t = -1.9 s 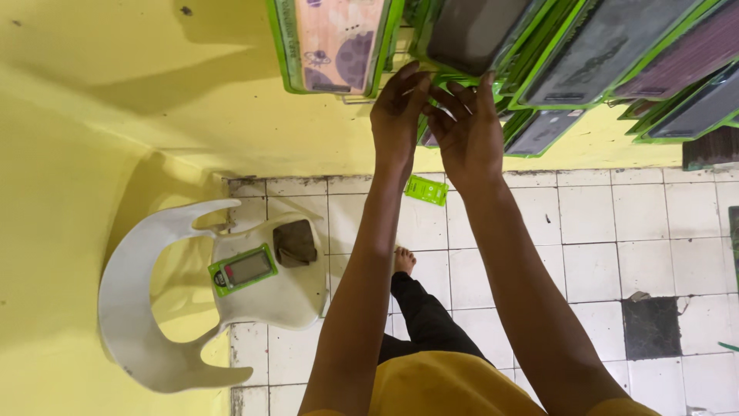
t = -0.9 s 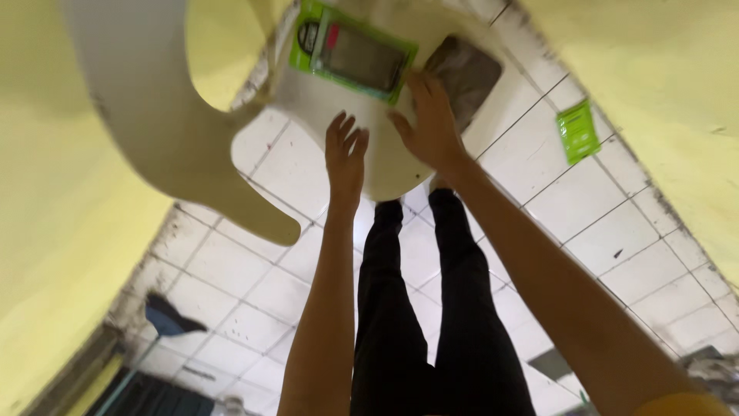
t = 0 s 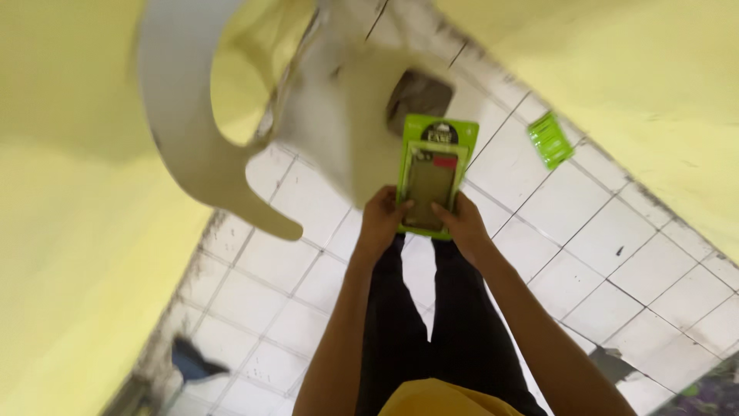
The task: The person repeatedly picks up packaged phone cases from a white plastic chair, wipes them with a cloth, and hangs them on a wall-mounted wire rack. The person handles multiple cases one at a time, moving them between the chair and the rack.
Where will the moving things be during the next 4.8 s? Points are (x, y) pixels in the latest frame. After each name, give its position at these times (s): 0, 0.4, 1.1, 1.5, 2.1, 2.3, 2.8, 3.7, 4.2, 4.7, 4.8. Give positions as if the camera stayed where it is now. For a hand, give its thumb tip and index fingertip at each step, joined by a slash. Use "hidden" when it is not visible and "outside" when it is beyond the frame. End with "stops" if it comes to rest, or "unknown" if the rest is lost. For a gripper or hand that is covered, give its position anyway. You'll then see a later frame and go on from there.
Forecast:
smoky phone case with red label in green packaging: (433, 177) (618, 281) outside outside outside stops
mint phone case in green packaging: (550, 140) (550, 140) (550, 140) (550, 140) (550, 140) (550, 140) (550, 140) (484, 150) (481, 189) (553, 177) (586, 186)
left hand: (409, 205)/(407, 196) (535, 274)/(527, 264) outside outside outside (709, 191)/(699, 175) (510, 153)/(506, 148) (471, 145)/(469, 141) (473, 178)/(476, 179) (567, 202)/(567, 189) (600, 219)/(602, 199)
right hand: (435, 207)/(437, 196) (566, 301)/(563, 289) outside outside outside (731, 264)/(705, 247) (526, 175)/(518, 174) (485, 150)/(489, 144) (491, 195)/(489, 181) (594, 214)/(600, 197) (611, 234)/(614, 215)

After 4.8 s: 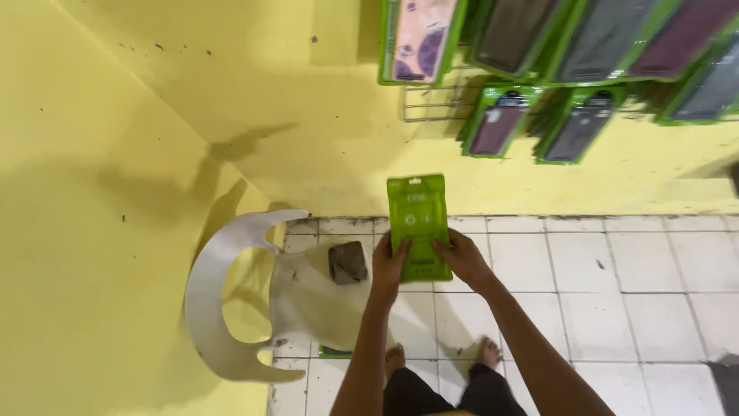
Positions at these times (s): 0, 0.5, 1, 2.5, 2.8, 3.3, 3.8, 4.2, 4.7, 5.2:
mint phone case in green packaging: (419, 228) (533, 161) (534, 132) (497, 143) stops
black phone case in green packaging: (335, 351) (335, 351) (335, 351) (335, 351) (335, 351) (335, 351) (343, 343) (358, 342) (405, 389) (494, 341)
left hand: (407, 238)/(406, 227) (486, 190)/(482, 174) (504, 175)/(493, 161) (425, 288)/(413, 282) (369, 373)/(363, 369) (353, 397)/(345, 393) (347, 348)/(342, 353) (359, 376)/(346, 352) (402, 392)/(398, 389) (494, 350)/(485, 337)
right hand: (433, 240)/(433, 229) (515, 196)/(513, 190) (515, 204)/(528, 169) (493, 280)/(491, 255) (434, 324)/(423, 309) (388, 378)/(386, 375) (362, 349)/(355, 330) (367, 358)/(370, 343) (430, 362)/(426, 365) (524, 363)/(512, 352)

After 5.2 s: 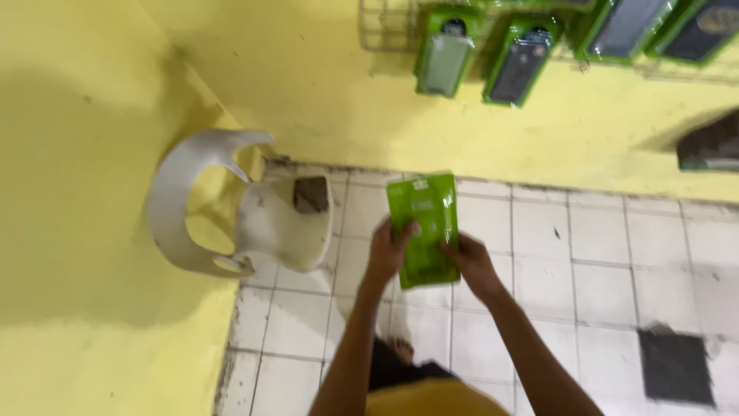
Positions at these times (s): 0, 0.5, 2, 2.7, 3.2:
black phone case in green packaging: (424, 229) (421, 128) outside outside hidden
left hand: (415, 222)/(412, 215) (419, 131)/(418, 124) outside (518, 163)/(516, 146) (672, 152)/(673, 138)
right hand: (443, 242)/(437, 237) (413, 179)/(420, 145) (488, 22)/outside (592, 202)/(591, 192) outside

